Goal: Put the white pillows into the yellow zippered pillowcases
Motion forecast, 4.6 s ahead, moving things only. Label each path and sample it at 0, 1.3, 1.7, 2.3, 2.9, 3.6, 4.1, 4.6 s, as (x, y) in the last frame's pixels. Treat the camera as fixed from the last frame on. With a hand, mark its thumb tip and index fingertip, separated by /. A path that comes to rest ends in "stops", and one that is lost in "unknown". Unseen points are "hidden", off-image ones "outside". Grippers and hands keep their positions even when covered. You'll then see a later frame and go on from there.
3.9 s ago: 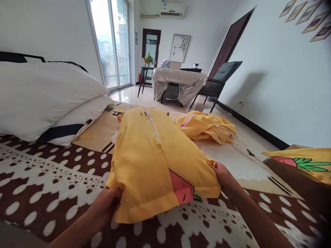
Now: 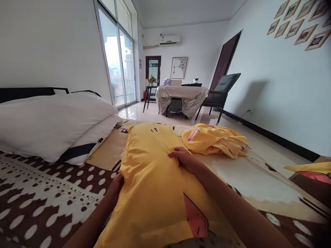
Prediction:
pillow in yellow zippered pillowcase: (157, 178) (160, 176) (159, 175) (158, 177) (176, 171) (193, 207) (199, 201) (193, 201)
left hand: (130, 172)/(133, 172) (134, 172)/(136, 172) (132, 169)/(134, 166) (135, 172)/(135, 166) (157, 190)/(160, 187) (166, 174)/(166, 155) (168, 158)/(166, 163) (166, 166)/(161, 164)
right hand: (167, 156)/(168, 157) (160, 146)/(169, 149) (162, 142)/(165, 145) (167, 146)/(167, 146) (176, 122)/(176, 124) (235, 165)/(241, 171) (242, 173)/(245, 178) (235, 162)/(236, 167)

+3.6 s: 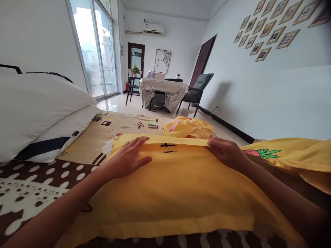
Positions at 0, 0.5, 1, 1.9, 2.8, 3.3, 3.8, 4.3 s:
pillow in yellow zippered pillowcase: (173, 183) (178, 179) (173, 180) (192, 107) (167, 136) (163, 142) (162, 147) (162, 131)
left hand: (150, 159)/(151, 142) (153, 146)/(150, 151) (150, 153)/(146, 152) (121, 95)/(108, 113) (135, 148)/(138, 147) (139, 165)/(133, 161) (132, 171)/(133, 172) (134, 144)/(137, 138)
right hand: (205, 146)/(209, 151) (210, 153)/(211, 157) (205, 145)/(206, 150) (259, 133)/(253, 126) (202, 162)/(194, 157) (190, 174)/(192, 167) (197, 174)/(191, 173) (199, 150)/(192, 146)

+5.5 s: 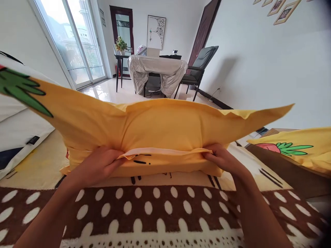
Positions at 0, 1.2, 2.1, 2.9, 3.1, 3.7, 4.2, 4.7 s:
pillow in yellow zippered pillowcase: (153, 136) (154, 133) (153, 136) (139, 141) (147, 140) (148, 141) (147, 141) (144, 140)
left hand: (126, 157)/(121, 164) (80, 152)/(83, 155) (70, 161)/(68, 165) unknown
right hand: (203, 154)/(214, 160) (131, 161)/(124, 168) (134, 162)/(129, 165) (226, 156)/(221, 156) (228, 158)/(224, 160) (231, 158)/(228, 162) stops

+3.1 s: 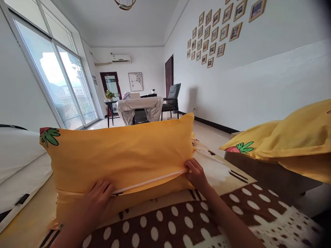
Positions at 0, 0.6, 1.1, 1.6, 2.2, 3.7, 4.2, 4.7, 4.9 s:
left hand: (106, 194)/(110, 196) (185, 172)/(186, 174) (186, 175)/(188, 179) (182, 172)/(184, 173) (180, 173)/(181, 177) (176, 178)/(180, 177) (182, 177)/(184, 180) (180, 179)/(185, 176) (180, 178)/(186, 177)
right hand: (189, 168)/(185, 170) (190, 168)/(187, 171) (189, 168)/(187, 171) (189, 168)/(186, 171) (183, 169)/(180, 173) (187, 171)/(181, 170) stops

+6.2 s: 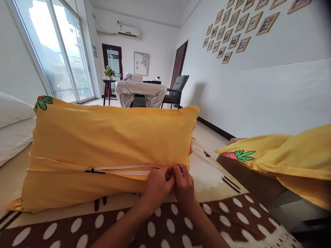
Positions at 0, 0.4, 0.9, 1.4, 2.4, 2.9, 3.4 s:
left hand: (174, 174)/(174, 179) (171, 177)/(171, 179) (172, 174)/(174, 175) (171, 175)/(173, 176) (170, 173)/(172, 175) (165, 170)/(166, 174) (166, 173)/(166, 175)
right hand: (175, 170)/(171, 168) (175, 170)/(171, 168) (178, 173)/(179, 177) (178, 172)/(176, 175) (178, 171)/(177, 175) (172, 172)/(179, 179) (174, 171)/(179, 178)

